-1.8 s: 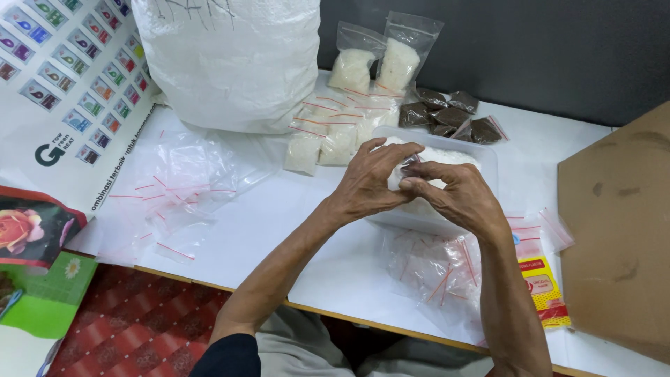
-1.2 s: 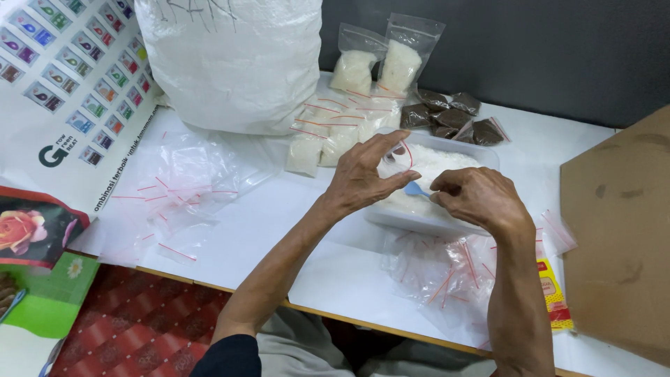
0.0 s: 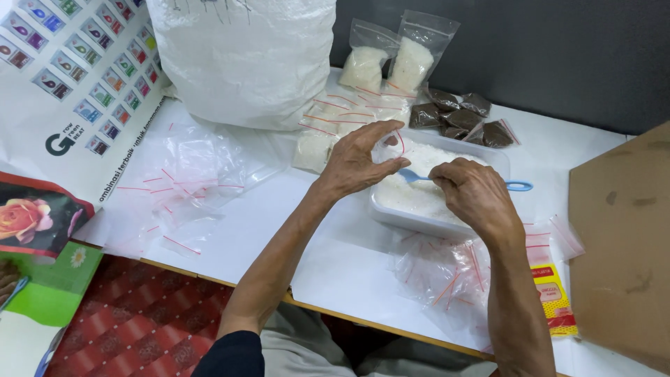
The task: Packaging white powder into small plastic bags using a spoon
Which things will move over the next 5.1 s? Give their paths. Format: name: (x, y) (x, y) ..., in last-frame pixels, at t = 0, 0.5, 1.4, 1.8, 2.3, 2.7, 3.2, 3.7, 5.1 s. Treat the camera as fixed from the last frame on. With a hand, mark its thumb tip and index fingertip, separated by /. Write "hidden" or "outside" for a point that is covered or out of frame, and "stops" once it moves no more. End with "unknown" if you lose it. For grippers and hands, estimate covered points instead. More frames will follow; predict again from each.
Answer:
blue plastic spoon: (463, 181) (456, 189) (456, 185) (473, 182) (450, 189) (453, 183) (460, 180) (456, 182) (452, 189)
small clear zip bag with red seal: (389, 149) (392, 153) (378, 154) (377, 155) (378, 158) (378, 158) (390, 171) (395, 174) (386, 159)
left hand: (407, 162)/(403, 122) (408, 167)/(407, 128) (392, 169)/(396, 136) (389, 171)/(394, 141) (389, 173)/(397, 139) (389, 175)/(397, 140) (397, 189)/(403, 154) (402, 190)/(406, 159) (400, 174)/(403, 144)
right hand: (440, 179)/(431, 178) (437, 188)/(422, 184) (442, 182)/(432, 175) (455, 179)/(446, 178) (431, 187)/(421, 183) (446, 182)/(437, 176) (455, 176)/(447, 177) (436, 175)/(429, 171) (433, 189)/(422, 181)

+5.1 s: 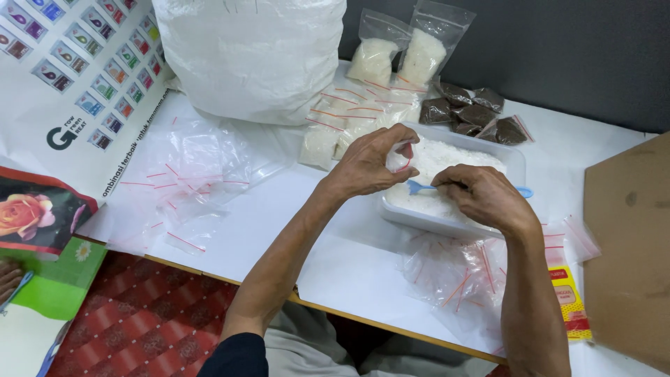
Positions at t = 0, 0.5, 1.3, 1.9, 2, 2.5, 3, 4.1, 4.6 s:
blue plastic spoon: (466, 190) (473, 187) (460, 192) (483, 180) (482, 182) (473, 184) (509, 198) (473, 187) (476, 186)
small clear zip bag with red seal: (399, 158) (396, 154) (397, 156) (406, 172) (407, 172) (405, 170) (402, 162) (399, 162) (408, 176)
left hand: (413, 174)/(417, 142) (410, 171)/(414, 140) (411, 173)/(415, 141) (405, 180)/(411, 155) (406, 180)/(410, 157) (414, 185)/(419, 155) (415, 180)/(422, 146) (403, 173)/(414, 148) (405, 181)/(415, 158)
right hand: (446, 189)/(435, 181) (452, 186)/(436, 180) (440, 189)/(429, 185) (481, 178)/(469, 177) (479, 179)/(469, 177) (443, 178)/(434, 172) (485, 196)/(472, 198) (466, 184)/(455, 184) (470, 183)/(460, 180)

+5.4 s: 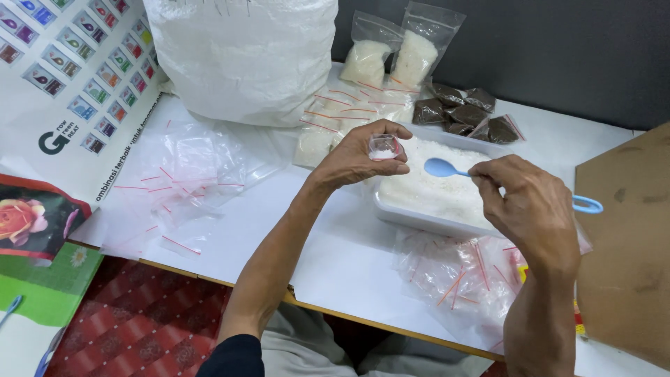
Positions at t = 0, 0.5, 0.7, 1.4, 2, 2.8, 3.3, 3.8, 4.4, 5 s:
blue plastic spoon: (511, 185) (471, 187) (462, 191) (456, 186) (468, 183) (509, 181) (471, 182) (455, 191) (477, 181) (466, 187)
small clear zip bag with red seal: (385, 150) (389, 156) (389, 157) (386, 151) (402, 175) (389, 154) (389, 154) (391, 155) (397, 168) (397, 169)
left hand: (407, 173)/(407, 137) (411, 176)/(412, 142) (411, 176)/(412, 142) (407, 169)/(408, 136) (403, 183)/(416, 154) (411, 178)/(412, 138) (410, 172)/(412, 135) (412, 175)/(413, 137) (400, 178)/(417, 145) (409, 184)/(421, 141)
right hand: (484, 174)/(475, 171) (446, 184)/(432, 180) (440, 190)/(428, 184) (445, 185)/(434, 180) (465, 180)/(454, 178) (477, 170)/(470, 169) (443, 178)/(433, 174) (433, 188)/(422, 181) (470, 179)/(461, 177) (431, 176)/(424, 176)

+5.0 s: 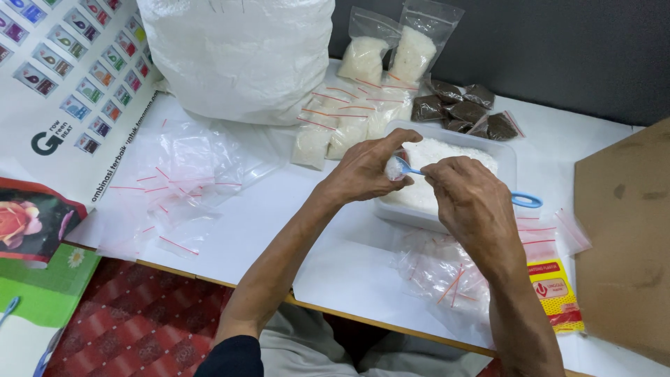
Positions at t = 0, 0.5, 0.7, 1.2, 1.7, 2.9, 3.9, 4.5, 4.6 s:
blue plastic spoon: (466, 184) (486, 174) (465, 161) (434, 185) (487, 174) (456, 189) (479, 181) (476, 180) (500, 174)
small clear zip bag with red seal: (396, 167) (388, 153) (389, 155) (396, 153) (393, 157) (391, 155) (398, 166) (394, 158) (392, 156)
right hand: (431, 174)/(423, 174) (466, 160)/(456, 159) (448, 152)/(447, 147) (412, 171)/(404, 169) (464, 151)/(459, 153) (424, 188)/(413, 181) (452, 173)/(443, 168) (441, 168)/(432, 170) (462, 162)/(454, 161)

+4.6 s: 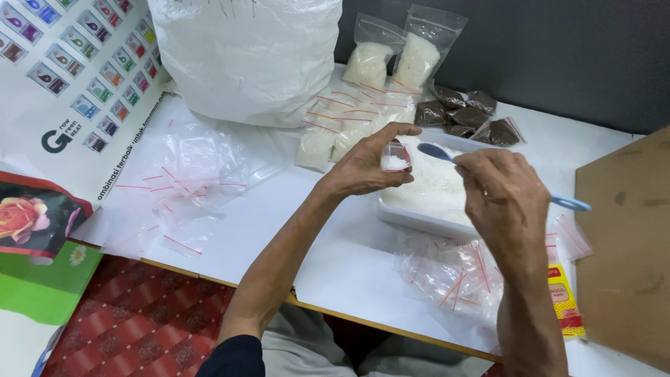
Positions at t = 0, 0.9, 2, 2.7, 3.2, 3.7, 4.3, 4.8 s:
blue plastic spoon: (500, 177) (469, 194) (471, 190) (440, 195) (436, 193) (460, 174) (491, 189) (464, 191)
small clear zip bag with red seal: (395, 158) (395, 158) (400, 165) (396, 159) (397, 163) (398, 161) (388, 144) (394, 151)
left hand: (412, 181)/(422, 135) (409, 177)/(418, 133) (409, 183)/(422, 137) (417, 184)/(424, 130) (414, 197)/(421, 140) (414, 185)/(421, 152) (411, 164)/(410, 134) (413, 168)/(415, 138)
right hand: (464, 165)/(456, 164) (438, 194)/(429, 187) (430, 173)/(424, 173) (418, 181)/(407, 171) (423, 177)/(406, 174) (438, 167)/(442, 159) (451, 178)/(449, 172) (430, 191)/(421, 185)

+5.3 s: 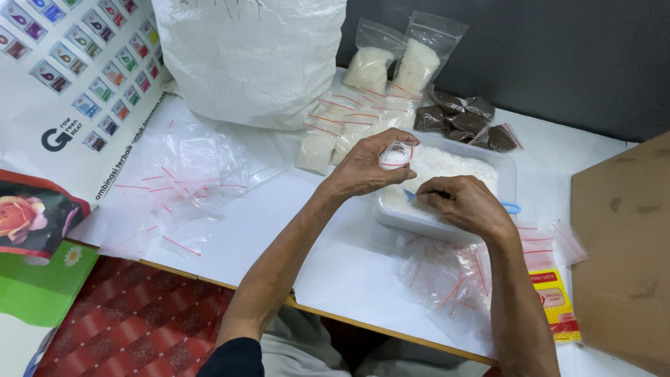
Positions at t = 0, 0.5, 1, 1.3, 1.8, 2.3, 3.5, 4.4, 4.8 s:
blue plastic spoon: (461, 202) (478, 188) (490, 196) (480, 197) (471, 197) (477, 184) (474, 167) (481, 186) (471, 199)
small clear zip bag with red seal: (396, 156) (399, 161) (406, 170) (409, 174) (407, 169) (398, 162) (398, 163) (395, 157) (395, 157)
left hand: (414, 174)/(416, 144) (408, 176)/(416, 148) (409, 185)/(421, 155) (411, 185)/(424, 155) (413, 186)/(425, 154) (414, 181)/(420, 150) (413, 185)/(422, 158) (410, 179)/(417, 151) (408, 176)/(416, 149)
right hand: (428, 197)/(416, 193) (459, 184)/(453, 187) (458, 184)/(456, 184) (445, 182)/(438, 173) (438, 180)/(432, 181) (459, 166)/(451, 163) (462, 162)/(459, 159) (453, 180)/(442, 173) (441, 193)/(429, 187)

